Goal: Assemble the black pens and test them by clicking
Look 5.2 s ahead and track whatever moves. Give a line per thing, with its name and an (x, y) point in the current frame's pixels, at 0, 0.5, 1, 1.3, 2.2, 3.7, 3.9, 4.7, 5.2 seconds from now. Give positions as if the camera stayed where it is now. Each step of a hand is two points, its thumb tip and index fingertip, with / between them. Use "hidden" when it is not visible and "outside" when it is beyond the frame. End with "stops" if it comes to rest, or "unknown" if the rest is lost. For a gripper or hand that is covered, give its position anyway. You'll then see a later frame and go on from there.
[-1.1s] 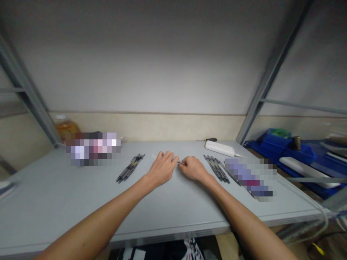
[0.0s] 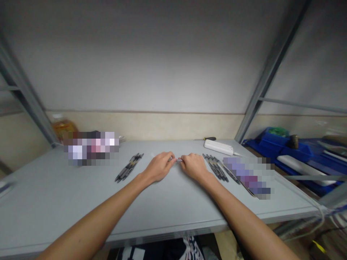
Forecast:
black click pen: (177, 160) (173, 154) (172, 152) (172, 153) (170, 151) (164, 148) (165, 148) (169, 151) (173, 152)
left hand: (175, 159)/(174, 161) (170, 151)/(168, 156) (168, 150)/(166, 154) (167, 150)/(165, 153) (163, 146)/(161, 157) (157, 143)/(154, 154) (157, 143)/(154, 154) (161, 146)/(158, 159) (168, 151)/(166, 155)
right hand: (182, 160)/(183, 161) (178, 156)/(182, 160) (181, 153)/(182, 157) (181, 154)/(182, 153) (182, 153)/(181, 150) (189, 146)/(188, 146) (188, 146)/(187, 146) (183, 152)/(182, 150) (183, 148)/(184, 157)

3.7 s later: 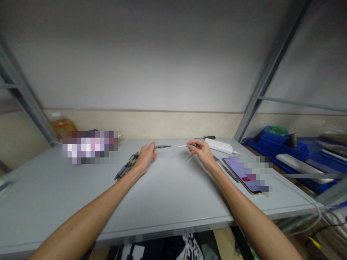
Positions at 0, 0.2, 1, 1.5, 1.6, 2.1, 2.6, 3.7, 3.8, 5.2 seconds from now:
black click pen: (164, 147) (164, 146) (168, 150) (172, 151) (172, 151) (170, 149) (171, 149) (170, 149) (170, 149) (173, 153)
left hand: (156, 142)/(153, 153) (156, 142)/(153, 153) (160, 144)/(157, 157) (167, 150)/(165, 154) (167, 150)/(165, 153) (165, 148)/(161, 150) (164, 148)/(161, 149) (163, 147)/(159, 150) (163, 148)/(159, 150) (170, 153)/(167, 156)
right hand: (188, 145)/(187, 145) (188, 145)/(187, 144) (182, 151)/(181, 148) (183, 147)/(184, 156) (184, 145)/(185, 157) (185, 145)/(186, 156) (185, 144)/(186, 157) (181, 152)/(180, 147) (182, 152)/(180, 149) (180, 151)/(182, 156)

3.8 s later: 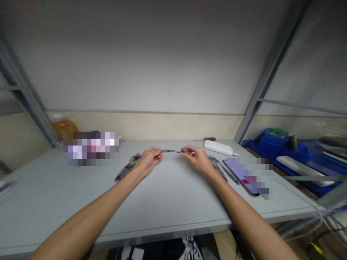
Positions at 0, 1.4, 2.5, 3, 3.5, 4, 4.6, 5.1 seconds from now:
black click pen: (170, 151) (174, 154) (198, 155) (202, 158) (202, 158) (202, 157) (201, 156) (198, 156)
left hand: (163, 149)/(159, 152) (170, 154)/(167, 158) (179, 167)/(180, 166) (178, 167)/(178, 171) stops
right hand: (182, 153)/(180, 151) (180, 153)/(182, 158) (202, 137)/(200, 141) (206, 137)/(208, 149) (204, 137)/(208, 149) (205, 136)/(207, 149) (203, 137)/(203, 147) (197, 139)/(195, 143)

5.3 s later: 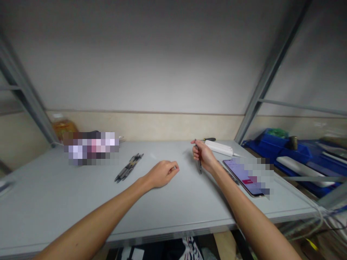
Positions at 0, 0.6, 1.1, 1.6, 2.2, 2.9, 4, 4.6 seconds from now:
left hand: (178, 170)/(178, 173) (178, 170)/(178, 173) (178, 170)/(178, 173) (178, 170)/(178, 174) (178, 170)/(177, 174) (173, 164)/(173, 167) (145, 159)/(150, 154) (149, 157)/(150, 156)
right hand: (195, 141)/(192, 143) (198, 155)/(200, 156) (205, 157)/(204, 154) (206, 155)/(204, 154) (208, 155)/(206, 154) (207, 154)/(205, 152) (197, 156)/(196, 155) (194, 157)/(195, 156)

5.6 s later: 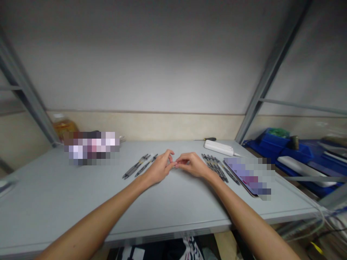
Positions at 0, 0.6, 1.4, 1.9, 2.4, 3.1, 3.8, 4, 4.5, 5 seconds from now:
black click pen: (175, 165) (177, 151) (178, 163) (175, 165) (176, 164) (178, 160) (175, 155) (173, 154) (172, 152) (171, 151)
left hand: (176, 163)/(176, 157) (169, 155)/(170, 154) (172, 164)/(176, 163) (167, 166)/(169, 168) (174, 166)/(172, 164) (176, 160)/(174, 166) (170, 153)/(169, 155) (168, 152)/(167, 153) (167, 151)/(166, 151) (167, 149)/(164, 152)
right hand: (174, 166)/(174, 166) (191, 143)/(190, 148) (176, 164)/(181, 172) (177, 165)/(178, 166) (179, 163)/(180, 164) (181, 161)/(183, 162) (180, 158)/(180, 154) (181, 154)/(182, 159) (181, 155)/(182, 153) (184, 152)/(183, 149)

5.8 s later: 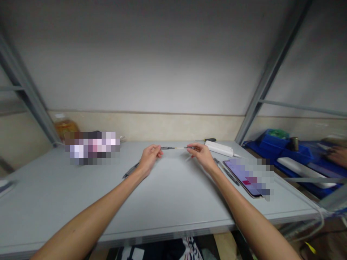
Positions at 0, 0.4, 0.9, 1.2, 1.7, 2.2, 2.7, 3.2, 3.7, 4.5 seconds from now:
right hand: (187, 148)/(187, 146) (191, 145)/(190, 144) (190, 146)/(190, 145) (188, 147)/(188, 146) (184, 149)/(185, 159) (186, 150)/(185, 147) (186, 149)/(185, 147) (187, 149)/(183, 147) (186, 148)/(185, 151) (186, 149)/(190, 159)

